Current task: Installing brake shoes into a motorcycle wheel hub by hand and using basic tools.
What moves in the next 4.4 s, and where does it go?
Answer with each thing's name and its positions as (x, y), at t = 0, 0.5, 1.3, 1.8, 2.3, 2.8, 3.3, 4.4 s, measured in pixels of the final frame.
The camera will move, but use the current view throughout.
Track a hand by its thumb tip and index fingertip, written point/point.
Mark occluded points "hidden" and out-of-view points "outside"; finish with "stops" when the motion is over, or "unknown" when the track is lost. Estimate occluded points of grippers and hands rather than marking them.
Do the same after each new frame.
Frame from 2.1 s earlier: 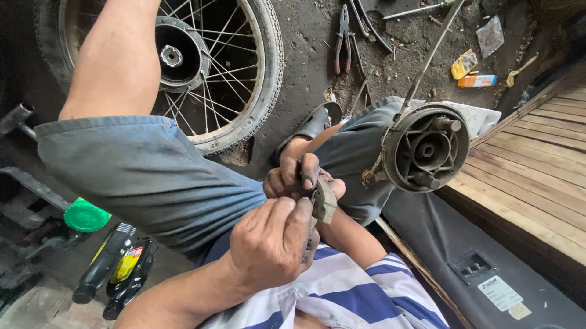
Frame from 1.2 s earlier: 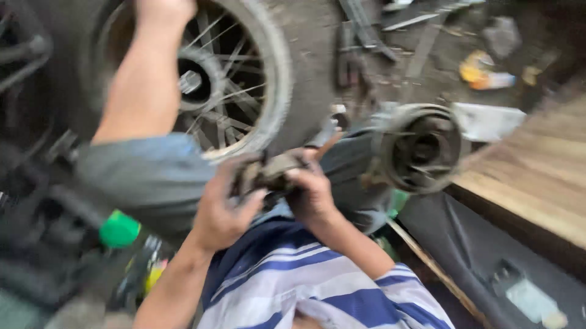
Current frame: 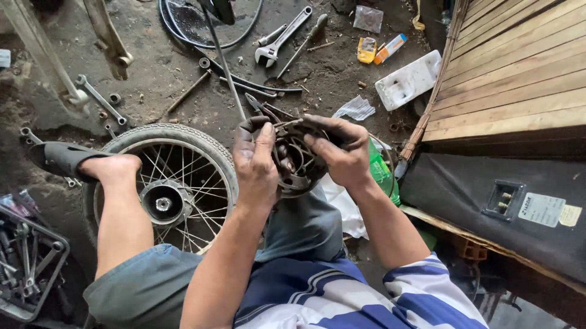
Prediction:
pair of curved brake shoes: (293, 154) (288, 159) (295, 162) (299, 163) (258, 229) (188, 308) (190, 326) (207, 282)
left hand: (266, 126)/(270, 122) (277, 138)/(264, 123) (282, 153)/(269, 145) (282, 154)/(270, 142) (240, 234)/(218, 210) (172, 312)/(176, 295) outside/(177, 314) (180, 282)/(194, 259)
right hand: (302, 139)/(306, 121) (298, 143)/(298, 125) (296, 141)/(298, 127) (307, 143)/(303, 127) (274, 204)/(268, 189) (193, 267)/(185, 270) (190, 290)/(184, 286) (224, 258)/(200, 252)

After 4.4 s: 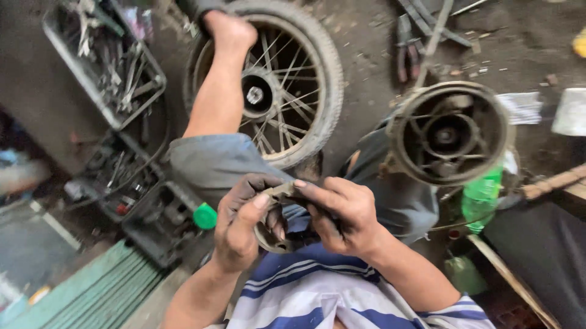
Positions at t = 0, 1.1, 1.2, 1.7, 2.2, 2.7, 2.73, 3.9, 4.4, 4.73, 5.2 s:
pair of curved brake shoes: (286, 216) (447, 142) (447, 142) (447, 142) (455, 144) (441, 139) (439, 138) (430, 139) (435, 136) (434, 137) (417, 147)
round brake backing plate with rod: (448, 134) (448, 134) (448, 134) (437, 136) (446, 139) (441, 134) (439, 133) (438, 135) (446, 133) (446, 133) (436, 143)
left hand: (263, 201)/(281, 184) (437, 115)/(446, 76) (434, 116)/(443, 78) (428, 114)/(429, 82) (445, 118)/(444, 93) (427, 116)/(424, 89) (426, 116)/(423, 90) (409, 113)/(404, 85) (414, 120)/(415, 93) (414, 119)/(411, 90) (405, 132)/(407, 94)
right hand: (312, 203)/(294, 184) (495, 124)/(501, 97) (491, 126)/(500, 100) (490, 127)/(498, 102) (507, 126)/(516, 105) (483, 123)/(483, 101) (481, 124)/(483, 102) (451, 107)/(468, 95) (456, 110)/(483, 64) (443, 118)/(456, 95) (412, 135)/(440, 108)

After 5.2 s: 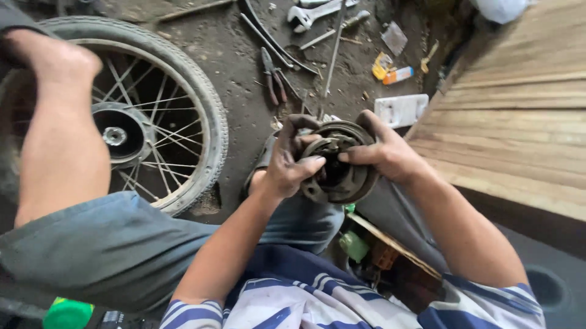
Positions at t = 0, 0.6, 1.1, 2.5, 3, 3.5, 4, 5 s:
pair of curved brake shoes: (333, 169) (280, 148) (272, 133) (279, 135) (282, 131) (279, 135) (291, 137) (298, 139)
round brake backing plate with rod: (339, 161) (290, 140) (281, 127) (282, 137) (286, 132) (283, 135) (295, 138) (301, 139)
left hand: (323, 159)/(315, 126) (273, 119)/(253, 111) (265, 89)/(241, 94) (281, 90)/(266, 89) (287, 84)/(268, 95) (290, 92)/(272, 98) (304, 90)/(290, 97) (313, 96)/(298, 108)
right hand: (329, 160)/(338, 134) (285, 143)/(304, 119) (272, 123)/(293, 95) (283, 117)/(273, 103) (288, 125)/(277, 98) (283, 124)/(278, 109) (302, 133)/(296, 110) (315, 138)/(313, 94)

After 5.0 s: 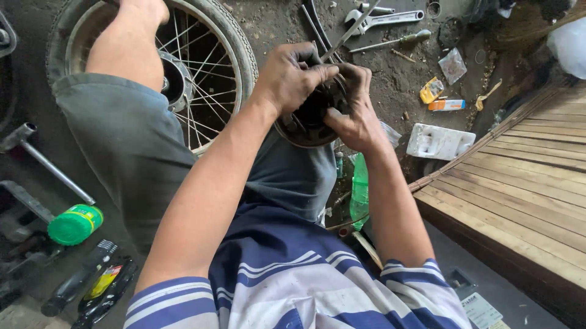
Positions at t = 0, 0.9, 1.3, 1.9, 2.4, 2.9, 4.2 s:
pair of curved brake shoes: (311, 110) (357, 136) (371, 154) (368, 139) (350, 131) (349, 114) (332, 131)
round brake backing plate with rod: (313, 108) (361, 132) (375, 145) (358, 133) (334, 126) (344, 103) (336, 127)
left hand: (337, 68)/(319, 77) (344, 119)/(339, 108) (363, 137)/(357, 119) (332, 133)/(341, 132) (267, 26)/(262, 22) outside/(260, 5) (328, 119)/(321, 124)
right hand: (329, 113)/(339, 69) (369, 131)/(354, 94) (337, 185)/(353, 156) (349, 162)/(367, 169) (322, 147)/(331, 166) (327, 118)/(342, 141) (349, 134)/(404, 107)

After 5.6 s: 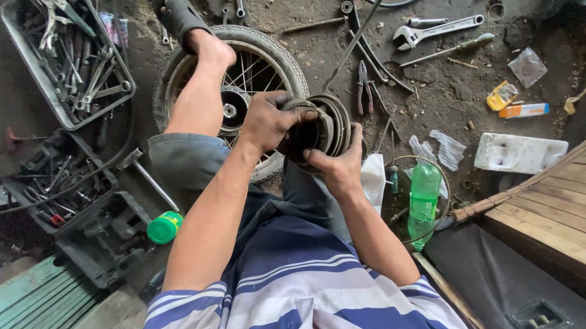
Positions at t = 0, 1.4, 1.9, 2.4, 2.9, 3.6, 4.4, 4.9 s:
pair of curved brake shoes: (307, 133) (355, 143) (428, 179) (387, 174) (361, 126) (344, 116) (345, 127) (355, 117)
round brake backing plate with rod: (322, 130) (358, 141) (407, 171) (388, 166) (368, 122) (346, 114) (345, 127) (353, 122)
long steel axle bolt: (313, 25) (313, 25) (313, 25) (315, 29) (314, 39) (300, 62) (301, 115) (263, 112)
left hand: (321, 111)/(302, 113) (347, 113)/(324, 123) (242, 70)/(237, 81) (299, 44)/(304, 36) (306, 56)/(307, 59) (277, 125)/(277, 96) (278, 115)/(281, 112) (233, 56)/(230, 61)
right hand: (300, 148)/(333, 128) (375, 154)/(374, 121) (429, 169)/(413, 149) (434, 164)/(424, 155) (413, 122)/(397, 110) (392, 107)/(366, 93) (395, 108)/(364, 93) (398, 110)/(373, 96)

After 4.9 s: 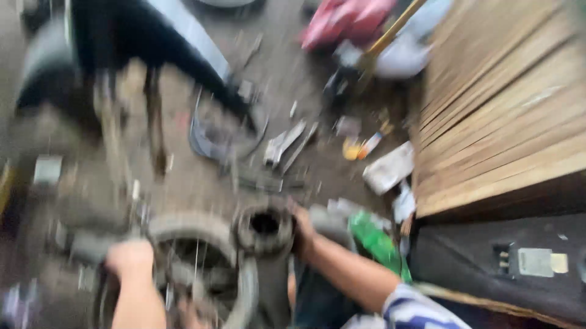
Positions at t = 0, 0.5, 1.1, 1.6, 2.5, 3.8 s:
pair of curved brake shoes: (264, 228) (249, 227) (258, 213) (259, 210) (269, 206) (242, 233)
round brake backing plate with rod: (265, 232) (245, 237) (250, 225) (252, 222) (261, 216) (245, 237)
long steel axle bolt: (198, 279) (258, 297) (208, 278) (230, 277) (210, 285) (240, 292)
left hand: (145, 255)/(145, 261) (259, 327)/(257, 317) (225, 322)/(224, 311) (239, 326)/(227, 305) outside/(224, 316) outside/(234, 315)
right hand: (286, 203)/(265, 207) (269, 212)/(251, 211) (269, 209)/(248, 206) (273, 208)/(253, 204) (275, 206)/(258, 204) (272, 212)/(254, 214)

